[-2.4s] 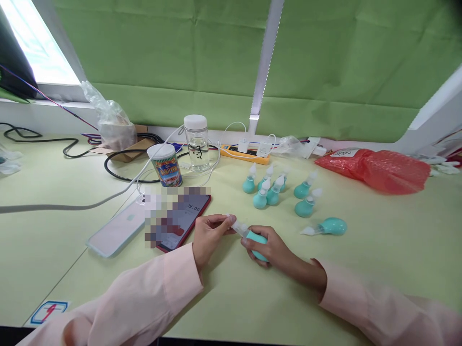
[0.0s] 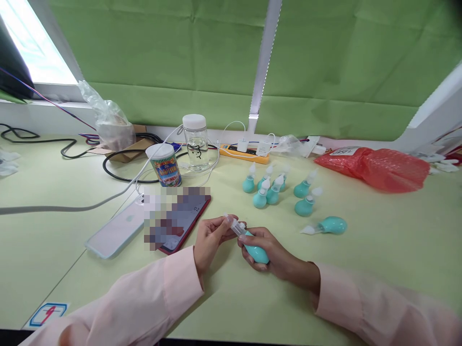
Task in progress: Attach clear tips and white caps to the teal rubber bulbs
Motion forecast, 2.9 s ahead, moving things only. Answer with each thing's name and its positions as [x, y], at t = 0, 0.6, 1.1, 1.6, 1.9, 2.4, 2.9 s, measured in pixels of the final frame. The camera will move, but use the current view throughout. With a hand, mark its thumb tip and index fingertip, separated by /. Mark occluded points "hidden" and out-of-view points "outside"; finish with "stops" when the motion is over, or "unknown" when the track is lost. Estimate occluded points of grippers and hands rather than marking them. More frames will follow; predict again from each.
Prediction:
teal rubber bulb with clear tip and white cap: [251, 246] [239, 240] [236, 248] [239, 248] [236, 242] [250, 212] [245, 195]
left hand: [235, 218]/[241, 224] [244, 229]/[249, 218] [249, 248]/[249, 242] [247, 251]/[245, 243] [249, 242]/[253, 240] [237, 234]/[236, 209] [235, 240]/[245, 230]
right hand: [238, 237]/[244, 245] [243, 241]/[240, 225] [249, 227]/[263, 241] [243, 230]/[257, 246] [248, 223]/[258, 242] [262, 191]/[278, 209] [241, 175]/[254, 179]

